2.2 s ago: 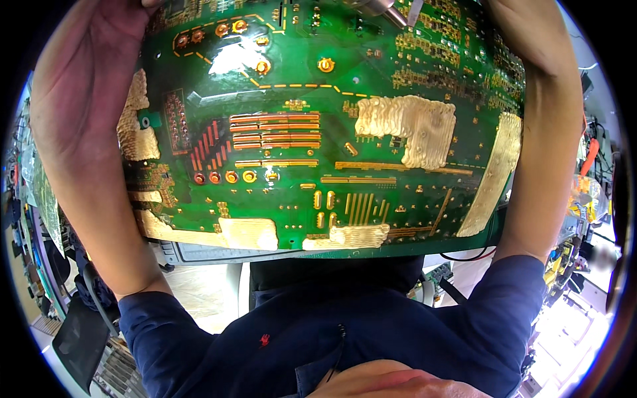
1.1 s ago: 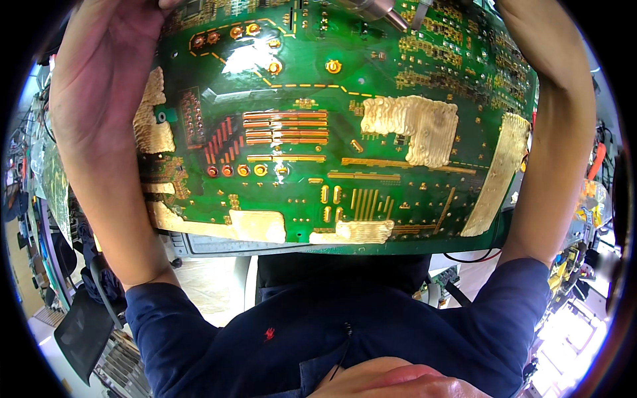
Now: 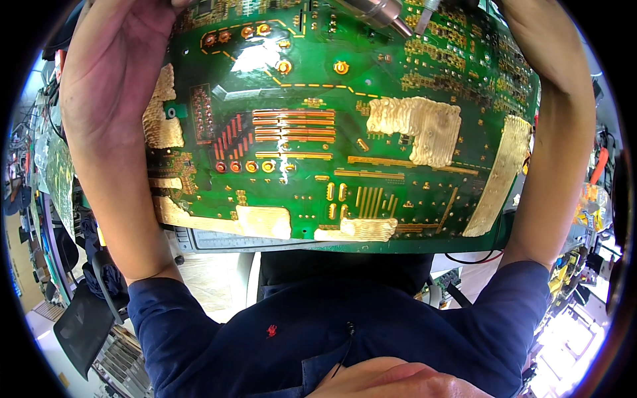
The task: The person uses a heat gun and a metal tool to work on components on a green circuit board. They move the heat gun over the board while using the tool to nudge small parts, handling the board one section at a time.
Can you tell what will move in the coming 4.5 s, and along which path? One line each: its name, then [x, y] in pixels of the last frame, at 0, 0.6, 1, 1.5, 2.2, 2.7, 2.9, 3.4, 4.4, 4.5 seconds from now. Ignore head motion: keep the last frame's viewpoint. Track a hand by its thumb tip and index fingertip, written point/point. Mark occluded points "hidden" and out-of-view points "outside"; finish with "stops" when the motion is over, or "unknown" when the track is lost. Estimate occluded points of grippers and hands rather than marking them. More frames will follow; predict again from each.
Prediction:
silver metal craft knife: [430, 10] [429, 10] [432, 9] [431, 9] [433, 9] outside [491, 12] [568, 84] [576, 86] [575, 83]

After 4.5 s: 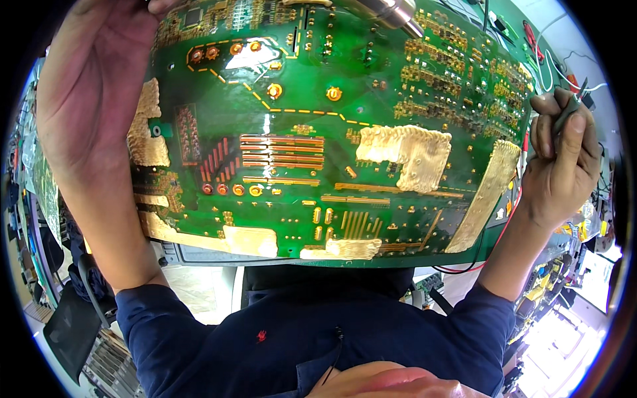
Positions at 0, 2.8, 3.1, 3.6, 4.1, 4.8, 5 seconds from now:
heat gun with metal nozzle: [386, 9] hidden hidden [379, 38] [385, 18] [378, 19] [386, 28]
silver metal craft knife: [569, 109] [451, 87] [456, 81] [543, 190] [438, 215] [436, 188] [432, 186]
right hand: [577, 116]/[556, 81] [469, 110]/[466, 93] [482, 104]/[476, 86] [533, 197]/[554, 134] [427, 177]/[443, 132] [423, 154]/[436, 124] [423, 155]/[433, 123]

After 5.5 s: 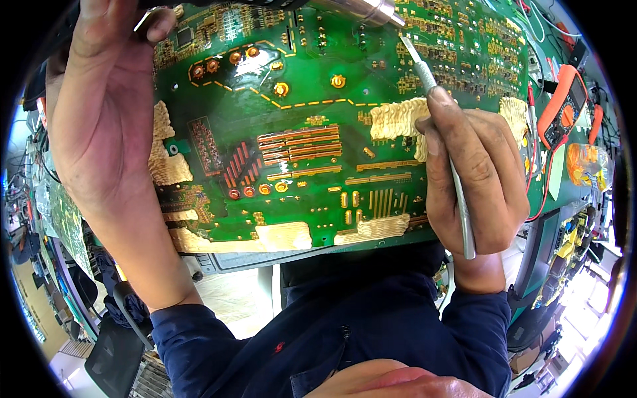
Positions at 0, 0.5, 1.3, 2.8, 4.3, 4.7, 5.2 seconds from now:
heat gun with metal nozzle: [364, 7] [364, 7] [344, 7] [359, 10] stops
silver metal craft knife: [451, 159] [453, 155] [448, 154] [451, 151] [457, 148] stops

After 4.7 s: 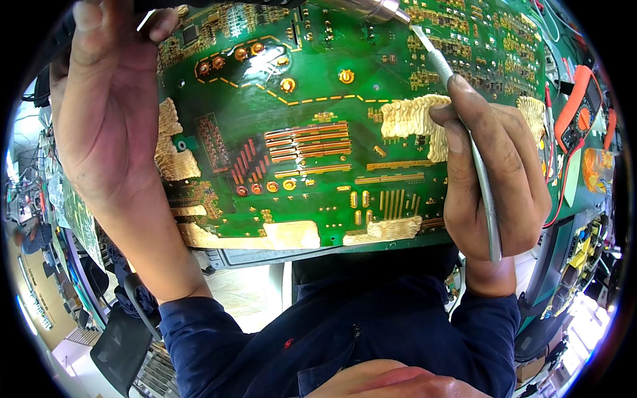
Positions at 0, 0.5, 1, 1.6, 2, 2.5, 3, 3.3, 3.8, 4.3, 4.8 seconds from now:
heat gun with metal nozzle: [370, 6] [366, 5] [367, 9] outside outside outside [371, 5] [376, 12] [377, 14] [379, 20] [371, 20]
silver metal craft knife: [473, 147] [475, 147] [472, 146] [481, 146] [560, 99] [512, 4] outside [430, 3] [424, 7] [420, 10] [415, 10]
left hand: [50, 78]/[85, 25] [49, 80]/[78, 29] [50, 81]/[68, 41] unknown
right hand: [453, 122]/[454, 81] [454, 123]/[456, 83] [453, 125]/[453, 86] [464, 122]/[468, 83] [592, 117]/[559, 55] unknown

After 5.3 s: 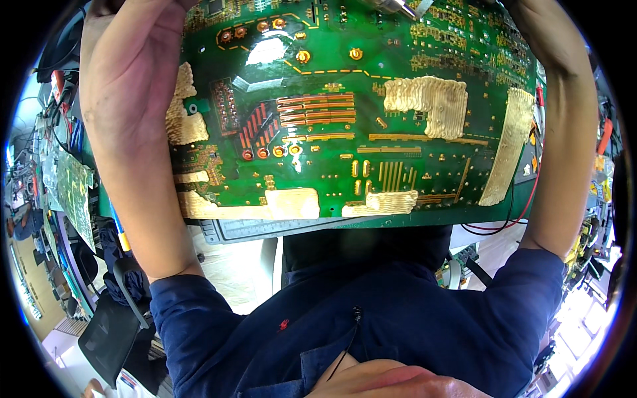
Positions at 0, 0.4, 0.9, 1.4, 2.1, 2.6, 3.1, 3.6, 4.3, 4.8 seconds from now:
heat gun with metal nozzle: [392, 4] [387, 4] [394, 5] outside outside [382, 0] [377, 1] outside stops
silver metal craft knife: [425, 5] [423, 4] [427, 6] [523, 35] [501, 49] [504, 51] [488, 55] [494, 66] [492, 61] [491, 62]

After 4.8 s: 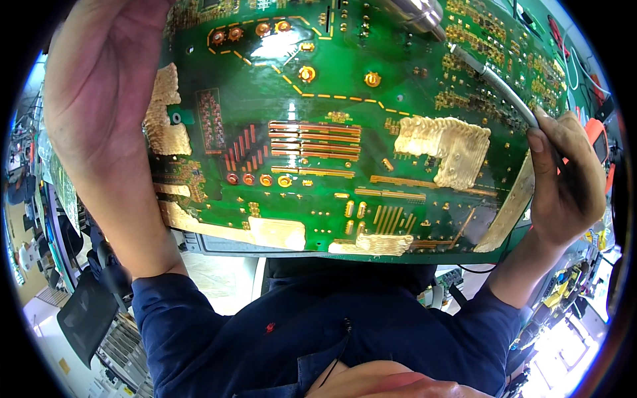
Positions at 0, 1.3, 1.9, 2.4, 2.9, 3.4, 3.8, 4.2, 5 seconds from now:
heat gun with metal nozzle: [416, 12] [415, 11] [409, 8] [425, 20] [431, 18] [413, 4] outside outside [413, 2]
silver metal craft knife: [520, 105] [519, 103] [521, 88] [523, 45] [502, 25] [598, 143] [482, 194] [466, 158] [444, 168]
right hand: [531, 131]/[545, 113] [532, 128]/[542, 112] [540, 109]/[544, 90] [561, 65]/[545, 32] unknown

